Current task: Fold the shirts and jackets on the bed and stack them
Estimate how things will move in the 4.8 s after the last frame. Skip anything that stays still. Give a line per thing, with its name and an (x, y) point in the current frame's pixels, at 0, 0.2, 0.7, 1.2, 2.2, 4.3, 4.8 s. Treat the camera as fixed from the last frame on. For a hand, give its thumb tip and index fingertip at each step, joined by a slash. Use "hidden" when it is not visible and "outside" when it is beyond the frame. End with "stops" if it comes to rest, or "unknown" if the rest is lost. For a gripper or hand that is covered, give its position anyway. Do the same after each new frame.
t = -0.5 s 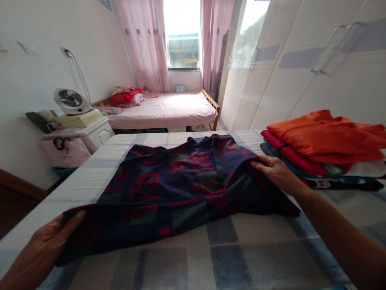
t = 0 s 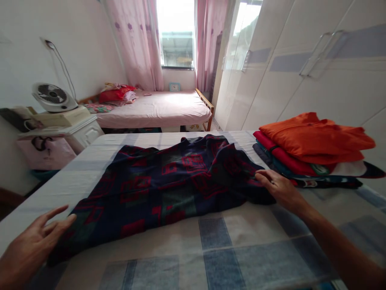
navy, red and green patterned shirt: (170, 185) (172, 186) (176, 185) (175, 183) (195, 178) (176, 183) (178, 179)
right hand: (255, 174)/(254, 174) (258, 191)/(261, 191) (264, 185)/(264, 184) (223, 176)/(216, 164) (241, 185)/(238, 189) (243, 179)/(239, 173) (255, 187)/(249, 186)

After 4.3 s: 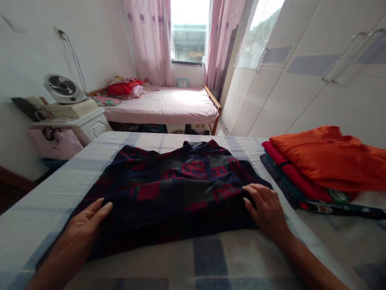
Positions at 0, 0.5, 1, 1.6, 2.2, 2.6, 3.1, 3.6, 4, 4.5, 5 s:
navy, red and green patterned shirt: (173, 192) (175, 190) (180, 193) (176, 199) (174, 192) (171, 194) (172, 193) (171, 192) (174, 191) (169, 187) (168, 186)
right hand: (245, 196)/(242, 188) (258, 206)/(251, 205) (227, 192)/(227, 193) (231, 194)/(231, 196) (246, 205)/(241, 195) (253, 207)/(250, 203) (254, 215)/(250, 214) (226, 230)/(220, 221) (227, 157)/(223, 153) (210, 145)/(211, 143) (220, 132)/(219, 132)

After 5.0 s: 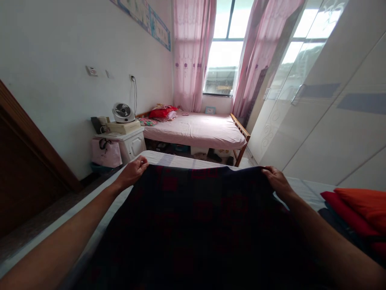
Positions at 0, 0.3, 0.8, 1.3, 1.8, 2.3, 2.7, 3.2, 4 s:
navy, red and green patterned shirt: (199, 226) (199, 227) (197, 230) (196, 234) (206, 257) (206, 259) (210, 256) (205, 256) (205, 262)
left hand: (150, 164)/(147, 166) (156, 178)/(152, 176) (157, 182)/(154, 180) (154, 180)/(153, 176) (114, 234)/(129, 226) (145, 209)/(154, 197) (150, 209)/(153, 202) (147, 207)/(149, 196) (165, 229)/(167, 208)
right hand: (261, 170)/(258, 169) (246, 180)/(245, 178) (247, 179)/(246, 177) (247, 180)/(245, 177) (295, 250)/(289, 244) (265, 213)/(253, 199) (247, 211)/(245, 209) (243, 200)/(239, 200) (285, 189)/(274, 183)

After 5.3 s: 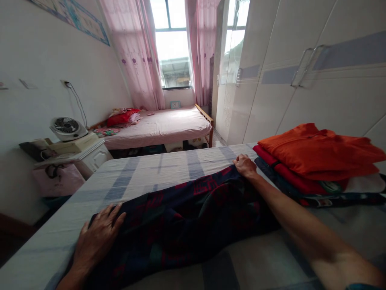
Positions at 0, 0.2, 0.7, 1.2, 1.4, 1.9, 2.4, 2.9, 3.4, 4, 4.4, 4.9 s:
navy, red and green patterned shirt: (181, 222) (181, 224) (181, 222) (184, 225) (186, 224) (184, 220) (181, 223) (176, 225) (180, 230) (182, 245) (188, 259) (186, 267)
left hand: (118, 219)/(120, 206) (119, 217)/(118, 205) (176, 232)/(178, 211) outside (168, 229)/(171, 217) (149, 208)/(144, 199) (152, 214)/(144, 199) outside (208, 232)/(212, 224) outside outside outside
right hand: (233, 161)/(235, 162) (234, 169)/(232, 170) (234, 180)/(229, 178) (246, 189)/(228, 188) (233, 186)/(222, 186) (212, 208)/(209, 210) (219, 194)/(214, 194) (243, 183)/(232, 179) (250, 191)/(238, 191) outside/(274, 261) outside outside

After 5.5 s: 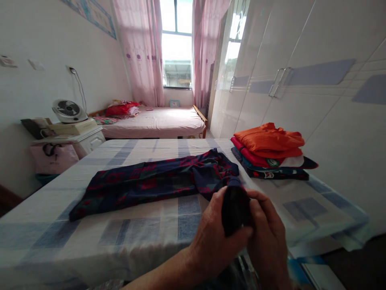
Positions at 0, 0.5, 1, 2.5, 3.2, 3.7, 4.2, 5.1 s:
navy, red and green patterned shirt: (163, 181) (164, 179) (164, 179) (166, 182) (171, 178) (175, 179) (187, 170) (204, 174)
left hand: (241, 224)/(232, 188) (138, 165)/(136, 162) (125, 164)/(127, 164) (158, 174)/(158, 166) (98, 182)/(89, 189) (106, 180)/(108, 186) (154, 147)/(155, 138) (178, 167)/(176, 167)
right hand: (253, 199)/(244, 194) (221, 166)/(218, 161) (212, 158)/(210, 160) (204, 160)/(202, 157) (186, 167)/(183, 159) (157, 184)/(154, 173) (181, 147)/(167, 153) (232, 160)/(231, 153)

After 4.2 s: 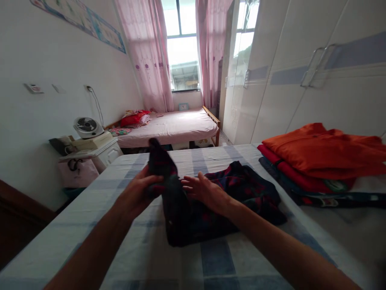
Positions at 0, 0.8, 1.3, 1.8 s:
navy, red and green patterned shirt: (211, 208) (231, 201) (219, 170) (211, 198)
left hand: (165, 178)/(165, 163) (197, 195)/(194, 192) (214, 152)/(214, 141) (226, 244)/(238, 216)
right hand: (200, 172)/(181, 178) (267, 180)/(263, 168) (240, 173)/(234, 167) unknown

